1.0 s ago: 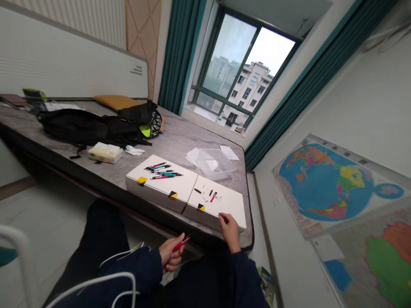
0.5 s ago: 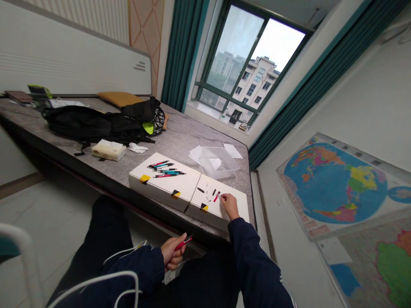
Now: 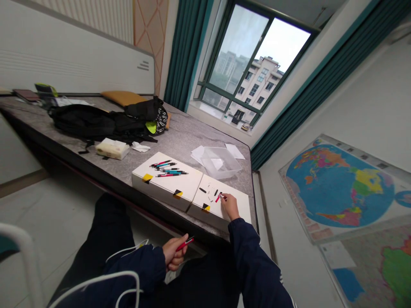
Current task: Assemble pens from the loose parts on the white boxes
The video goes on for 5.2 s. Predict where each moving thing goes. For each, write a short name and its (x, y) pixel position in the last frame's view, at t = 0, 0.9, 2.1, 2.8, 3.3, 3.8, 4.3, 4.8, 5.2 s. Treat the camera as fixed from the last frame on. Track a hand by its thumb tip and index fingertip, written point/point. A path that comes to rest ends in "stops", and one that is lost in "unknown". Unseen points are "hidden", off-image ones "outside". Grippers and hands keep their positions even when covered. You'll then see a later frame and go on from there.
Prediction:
red pen barrel: (184, 245) (191, 242) (224, 199) stops
small white pen parts: hidden hidden (176, 242) (175, 247) (175, 249) (175, 247) (172, 247) (173, 247) (201, 230)
left hand: (188, 230)/(184, 250) (189, 231)/(187, 253) (174, 219)/(192, 226) (177, 224)/(191, 228) (179, 226)/(189, 232) (178, 225)/(189, 230) (178, 225)/(189, 227) (177, 224)/(189, 226) (177, 224)/(189, 231)
right hand: (223, 198)/(221, 195) (200, 235)/(198, 237) (218, 210)/(217, 211) (176, 252)/(176, 246) (176, 252)/(176, 248) (176, 252)/(175, 247) (172, 254)/(175, 248) (172, 254)/(173, 248) (200, 232)/(200, 230)

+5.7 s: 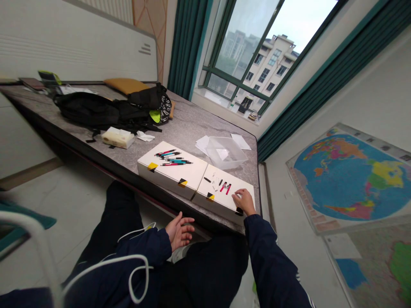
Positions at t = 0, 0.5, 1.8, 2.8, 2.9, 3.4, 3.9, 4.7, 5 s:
red pen: hidden hidden hidden (182, 164) (182, 173) (184, 235) (184, 244) (188, 258) (187, 264)
black pen grip section: hidden hidden hidden hidden (188, 172) (194, 237) (196, 243) (202, 260) (201, 267)
left hand: (184, 212)/(193, 220) (184, 212)/(192, 220) (178, 183)/(179, 182) (179, 167)/(182, 166) (182, 172)/(186, 172) (187, 243)/(195, 239) (187, 252)/(192, 243) (191, 268)/(194, 250) (190, 270)/(191, 258)
right hand: (234, 195)/(235, 194) (232, 190)/(233, 188) (227, 248)/(224, 245) (214, 221)/(209, 222) (215, 224)/(208, 226) (199, 238)/(194, 254) (205, 237)/(199, 256) (215, 260)/(206, 274) (213, 268)/(207, 284)

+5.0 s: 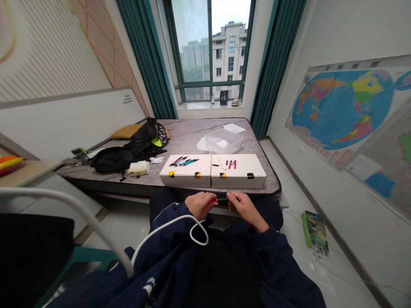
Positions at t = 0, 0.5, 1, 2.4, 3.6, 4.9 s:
red pen: (213, 201) (213, 202) (215, 202) (206, 205) (203, 204) (209, 205)
black pen grip section: (222, 199) (223, 200) (224, 200) (212, 197) (209, 198) (218, 199)
left hand: (216, 203)/(216, 200) (218, 207)/(217, 199) (216, 204)/(217, 203) (218, 204)/(218, 200) (206, 201)/(210, 200) (214, 205)/(215, 204)
right hand: (228, 193)/(230, 207) (229, 194)/(231, 207) (231, 195)/(231, 204) (219, 202)/(215, 205) (239, 163)/(239, 164) (215, 196)/(220, 209)

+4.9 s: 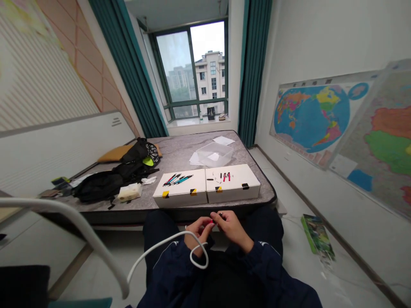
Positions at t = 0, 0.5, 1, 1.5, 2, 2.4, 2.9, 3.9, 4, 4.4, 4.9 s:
left hand: (213, 224)/(213, 223) (216, 228)/(213, 224) (214, 225)/(213, 227) (218, 228)/(214, 229) (213, 225)/(217, 234) (214, 227)/(215, 229) (217, 229)/(213, 227) (215, 228)/(213, 228) (215, 228)/(214, 229) (213, 226)/(217, 231) (214, 227)/(213, 226)

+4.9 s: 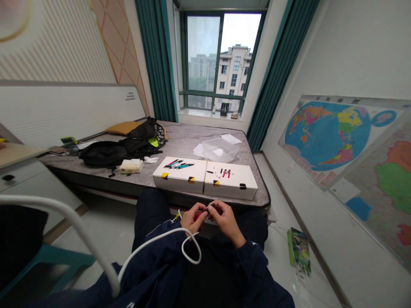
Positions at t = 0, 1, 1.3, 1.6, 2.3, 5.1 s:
black pen grip section: (210, 208) (210, 207) (211, 205) (209, 206) (235, 186) (223, 172)
left hand: (208, 213)/(207, 213) (206, 212)/(207, 217) (207, 212)/(207, 217) (206, 211)/(203, 220) (208, 214)/(204, 223) unknown
right hand: (210, 207)/(209, 211) (213, 204)/(210, 202) (216, 202)/(213, 201) (213, 204)/(212, 203) (233, 187)/(233, 187) (218, 179)/(218, 184)

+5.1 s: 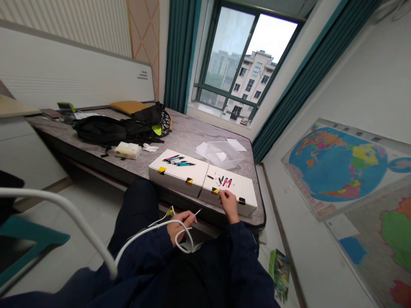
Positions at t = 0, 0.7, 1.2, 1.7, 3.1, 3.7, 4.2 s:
red pen: hidden (188, 227) (187, 221) (182, 220) (207, 228) (206, 226) (203, 234)
thin white pen refill: hidden (218, 197) (233, 186) hidden hidden hidden hidden
right hand: (220, 191)/(218, 195) (227, 191)/(223, 191) (233, 180)/(235, 181) (228, 184)/(224, 190) (209, 219)/(210, 234) (211, 218)/(210, 235) (226, 194)/(226, 201)

